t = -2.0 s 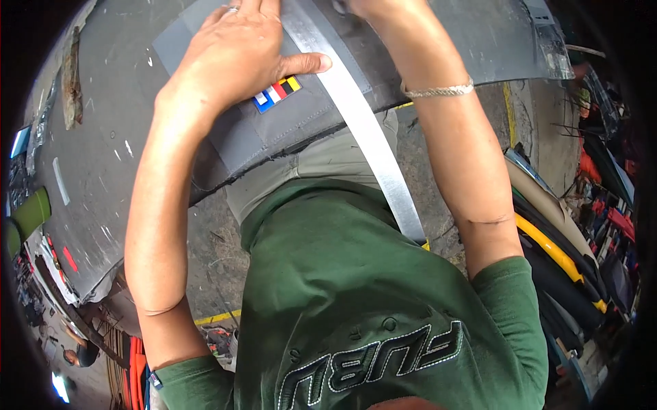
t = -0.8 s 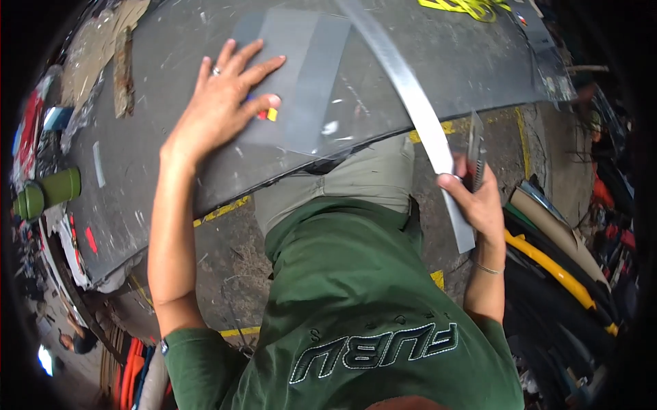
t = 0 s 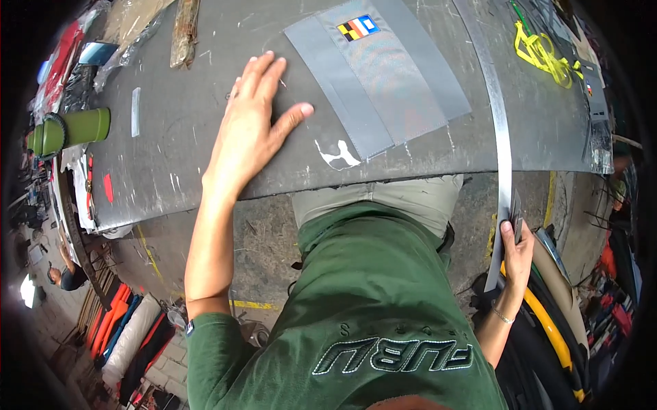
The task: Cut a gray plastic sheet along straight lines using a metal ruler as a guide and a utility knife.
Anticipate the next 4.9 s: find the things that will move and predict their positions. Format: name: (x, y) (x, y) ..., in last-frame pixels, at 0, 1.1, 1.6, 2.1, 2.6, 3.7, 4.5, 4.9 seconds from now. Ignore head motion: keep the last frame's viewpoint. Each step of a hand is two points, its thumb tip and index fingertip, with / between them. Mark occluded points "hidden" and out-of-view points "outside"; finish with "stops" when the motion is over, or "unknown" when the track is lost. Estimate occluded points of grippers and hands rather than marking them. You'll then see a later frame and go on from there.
long metal ruler: (496, 97) (407, 97) (405, 104) stops
utility knife: (516, 215) (455, 202) (432, 226) (412, 239) (434, 221) (459, 182) (453, 182) (460, 177)
left hand: (308, 108)/(280, 61) (379, 103)/(351, 41) (385, 102)/(367, 29) (385, 103)/(364, 27) (385, 104)/(364, 37) (396, 106)/(371, 35) (394, 111)/(365, 36) (392, 108)/(373, 35)
right hand: (505, 219)/(502, 222) (440, 202)/(446, 204) (433, 225)/(443, 192) (428, 246)/(441, 191) (429, 223)/(437, 191) (435, 187)/(429, 186) (425, 188)/(426, 188) (431, 183)/(430, 186)

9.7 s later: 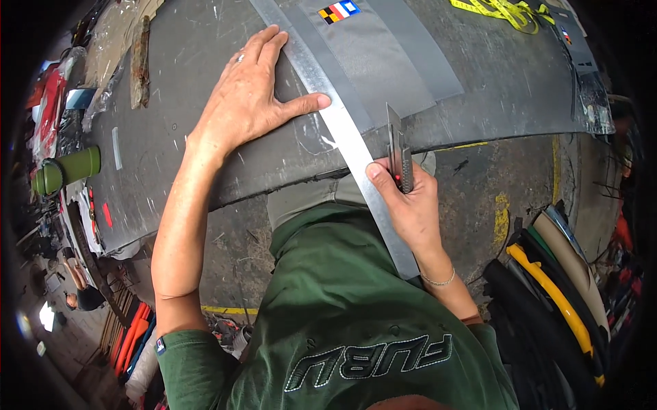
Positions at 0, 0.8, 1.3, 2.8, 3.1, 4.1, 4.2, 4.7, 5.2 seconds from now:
utility knife: (399, 152) (402, 155) (402, 155) (448, 162) (431, 161) (402, 134) (403, 133) (406, 134) (379, 105)
right hand: (368, 167)/(372, 171) (368, 168)/(372, 171) (369, 169)/(372, 172) (417, 183)/(438, 154) (404, 166)/(406, 177) (369, 154)/(366, 152) (369, 153)/(366, 154) (371, 155)/(370, 157) (389, 138)/(396, 87)

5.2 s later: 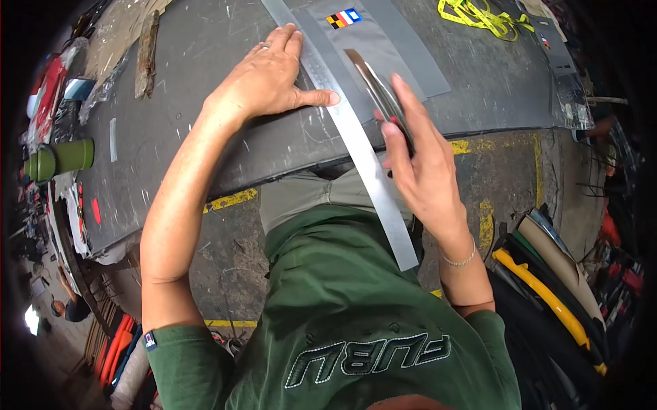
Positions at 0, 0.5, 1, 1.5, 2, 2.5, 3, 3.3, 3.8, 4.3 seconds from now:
utility knife: (380, 97) (326, 47) (325, 48) (321, 47) (345, 84) (370, 126) (521, 130) (532, 111) (388, 61) (348, 78)
right hand: (388, 127)/(395, 83) (344, 71)/(332, 33) (346, 74)/(331, 35) (341, 67)/(325, 35) (370, 115)/(349, 69) (395, 167)/(374, 111) (509, 157)/(525, 129) (528, 114)/(540, 93) outside outside/(314, 22)

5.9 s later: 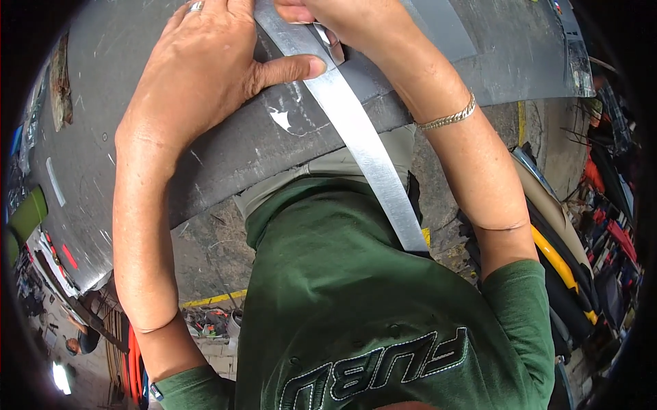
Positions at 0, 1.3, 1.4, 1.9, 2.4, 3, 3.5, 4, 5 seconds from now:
gray plastic sheet with flag patch: (421, 26) (421, 26) (421, 26) (351, 1) outside outside outside stops
long metal ruler: (320, 74) (295, 107) (293, 110) (396, 14) (491, 35) (495, 34) (315, 33) (313, 47) (303, 51)
utility knife: (330, 41) (477, 177) (483, 172) (460, 198) (500, 158) (507, 154) (404, 169) (403, 149) (346, 195)
right hand: outside (476, 209)/(469, 163) (443, 215)/(448, 182) (438, 187)/(451, 167) (481, 143)/(495, 127) (481, 137)/(499, 122) (381, 176)/(401, 144) (376, 162)/(377, 155) (358, 174)/(366, 151)

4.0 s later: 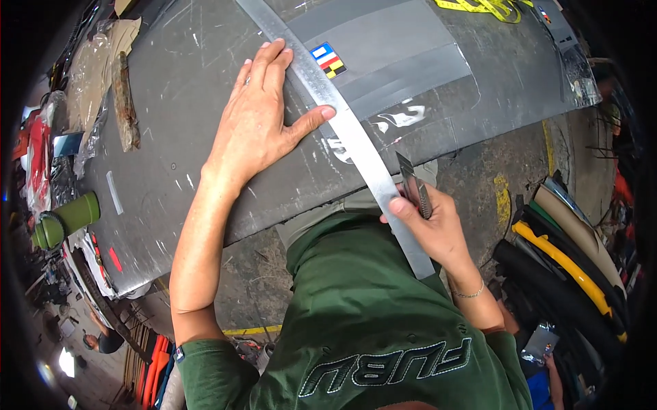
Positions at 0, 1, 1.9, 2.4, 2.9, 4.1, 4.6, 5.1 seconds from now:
long metal ruler: (337, 111) (328, 115) (331, 123) (328, 117) (328, 122) (331, 120) (330, 119) (332, 124)
utility knife: (414, 188) (365, 225) (387, 214) (397, 211) (387, 211) (400, 203) (401, 205) (401, 208)
left hand: (329, 115)/(286, 50) (319, 122)/(283, 45) (323, 137)/(280, 52) (321, 126)/(284, 52) (319, 128)/(283, 50) (322, 128)/(282, 51) (325, 130)/(285, 50) unknown
right hand: (391, 200)/(394, 194) (375, 209)/(380, 191) (377, 214)/(379, 195) (370, 210)/(378, 196) (366, 205)/(371, 194) (373, 198)/(380, 200) (374, 201)/(381, 199) (375, 204)/(383, 201)

